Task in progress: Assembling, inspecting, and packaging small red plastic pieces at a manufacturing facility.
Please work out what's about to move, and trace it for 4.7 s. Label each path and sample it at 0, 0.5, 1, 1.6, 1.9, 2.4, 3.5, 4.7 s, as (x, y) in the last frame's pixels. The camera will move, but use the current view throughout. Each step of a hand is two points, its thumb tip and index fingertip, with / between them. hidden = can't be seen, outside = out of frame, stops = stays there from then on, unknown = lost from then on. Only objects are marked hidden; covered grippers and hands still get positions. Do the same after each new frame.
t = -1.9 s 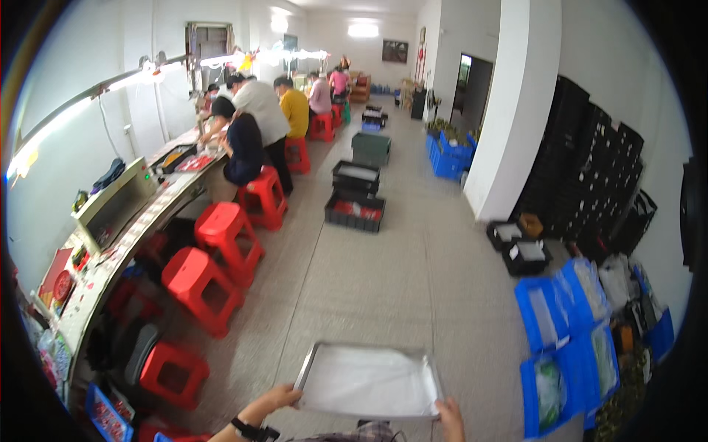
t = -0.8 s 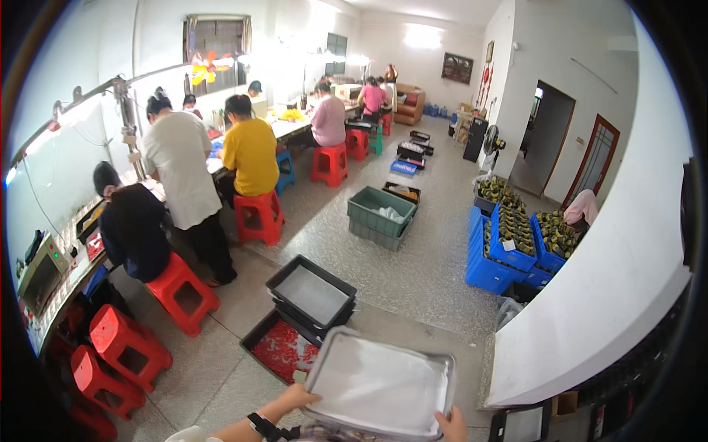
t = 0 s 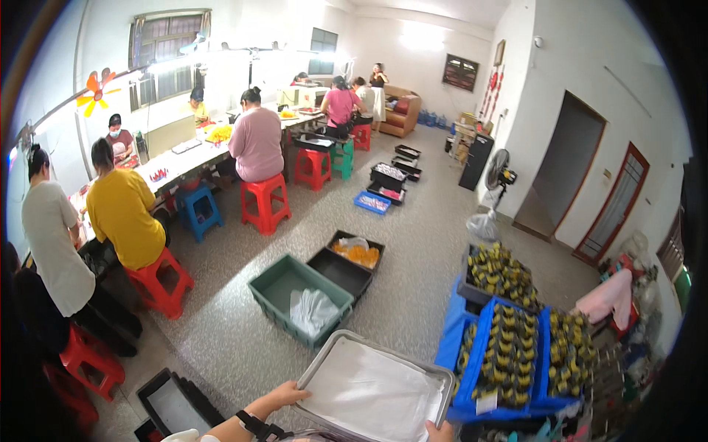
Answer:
metal tray with white liner: (375, 389) (406, 240) (409, 178) (371, 149) (351, 136) (311, 126) (279, 117) (255, 133)
left hand: (311, 394)/(307, 393) (368, 239)/(365, 242) (392, 178)/(386, 182) (374, 150)/(374, 155) (349, 134)/(346, 141) (298, 128)/(299, 133) (266, 135)/(266, 136) (282, 124)/(280, 129)
right hand: (430, 419)/(437, 421) (448, 254)/(453, 258) (438, 182)/(443, 188) (393, 148)/(394, 152) (373, 125)/(371, 131) (330, 121)/(329, 123) (297, 115)/(296, 117) (279, 131)/(278, 133)

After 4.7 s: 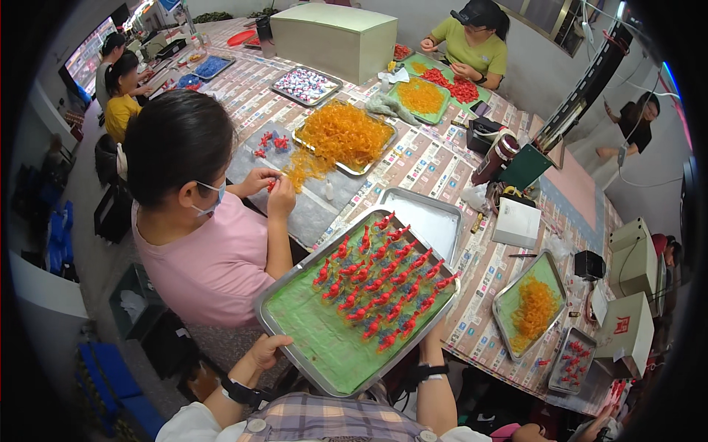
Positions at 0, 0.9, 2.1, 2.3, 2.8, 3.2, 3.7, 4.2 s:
metal tray with white liner: (420, 228) (406, 228) stops
green-lined tray of red plastic figures: (357, 301) (353, 311) (237, 440) (230, 438) (207, 434) (202, 437) (154, 406) (92, 344)
left hand: (289, 339)/(295, 329) (281, 340)/(290, 326) (203, 412)/(211, 395) (201, 415)/(208, 397) (190, 424)/(194, 406) (186, 428)/(193, 414) (157, 417)/(168, 411) (116, 376)/(121, 373)
right hand: (428, 308)/(429, 301) (485, 288)/(457, 289) (362, 435)/(353, 423) (354, 434)/(345, 423) (326, 418)/(319, 407) (306, 408)/(298, 401) (214, 375)/(219, 373) (132, 301)/(138, 308)

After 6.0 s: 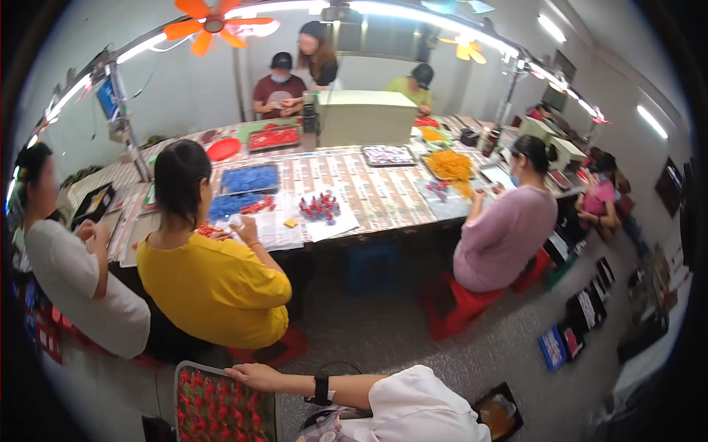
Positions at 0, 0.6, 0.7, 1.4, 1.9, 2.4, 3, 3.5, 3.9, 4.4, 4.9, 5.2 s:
green-lined tray of red plastic figures: (226, 407) (275, 388) (294, 380) (328, 272) (363, 253) (371, 242) (406, 216) (399, 228) (399, 231) (399, 231) (397, 231) (393, 235)
left hand: outside outside outside/(233, 440) (290, 292)/(284, 302) (317, 259)/(320, 277) (337, 255)/(333, 267) (378, 241)/(363, 247) (349, 260)/(345, 264) (347, 267)/(345, 272) (351, 263)/(349, 272) (350, 262)/(345, 273) (344, 271)/(337, 281)
right hand: (227, 369)/(233, 374) (312, 363)/(307, 365) (338, 354)/(329, 356) (464, 214)/(469, 207) (454, 191)/(461, 190) (440, 195)/(426, 202) (436, 200)/(425, 209) (436, 202)/(427, 209) stops

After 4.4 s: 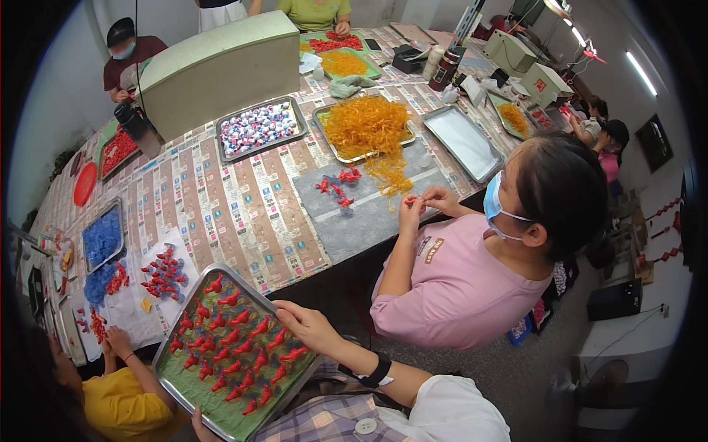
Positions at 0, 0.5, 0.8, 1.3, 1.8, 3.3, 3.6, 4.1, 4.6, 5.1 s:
green-lined tray of red plastic figures: (237, 354) (235, 353) (234, 354) (232, 350) (237, 367) outside hidden hidden hidden hidden
left hand: (199, 408)/(207, 400) (198, 407)/(205, 399) (199, 408)/(203, 402) (199, 405)/(204, 400) (212, 413)/(212, 407) outside unknown

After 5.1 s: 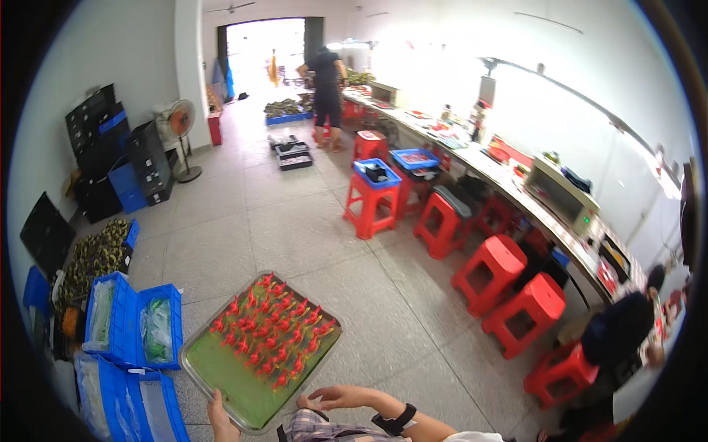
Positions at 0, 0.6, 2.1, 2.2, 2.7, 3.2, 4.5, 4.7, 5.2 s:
green-lined tray of red plastic figures: (261, 351) (278, 179) (367, 116) (372, 116) (386, 122) (389, 125) (396, 127) stops
small white block: hidden hidden (411, 121) (411, 121) (411, 121) (412, 124) (429, 128) stops
left hand: (217, 390)/(226, 384) (252, 193)/(254, 197) (356, 105)/(359, 112) (361, 105)/(363, 112) (372, 114)/(374, 119) (376, 117)/(377, 123) (382, 118)/(384, 124) stops
right hand: (318, 403)/(311, 397) (271, 202)/(269, 212) unknown

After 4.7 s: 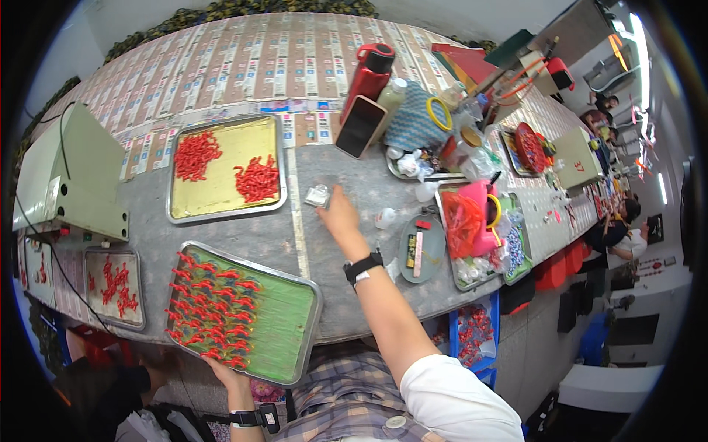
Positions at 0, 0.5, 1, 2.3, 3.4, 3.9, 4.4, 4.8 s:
small white block: (316, 196) (314, 198) (314, 198) (314, 198) (314, 198) (326, 201) (326, 187) (317, 169)
small dark gray piece: hidden hidden (435, 199) (320, 186) (317, 189) (324, 191) (329, 180) (321, 160)
left hand: (201, 355)/(213, 339) (203, 350)/(214, 337) (206, 354)/(216, 344) (219, 378)/(230, 370) (226, 377)/(235, 371) (226, 378)/(235, 372) (230, 378)/(240, 371) (236, 381)/(243, 373)
right hand: (321, 209)/(333, 191) (442, 213)/(443, 209) (441, 203)/(440, 200) (332, 199)/(328, 189) (325, 193)/(325, 189) (336, 213)/(345, 197) (329, 199)/(339, 180) (320, 182)/(332, 163)

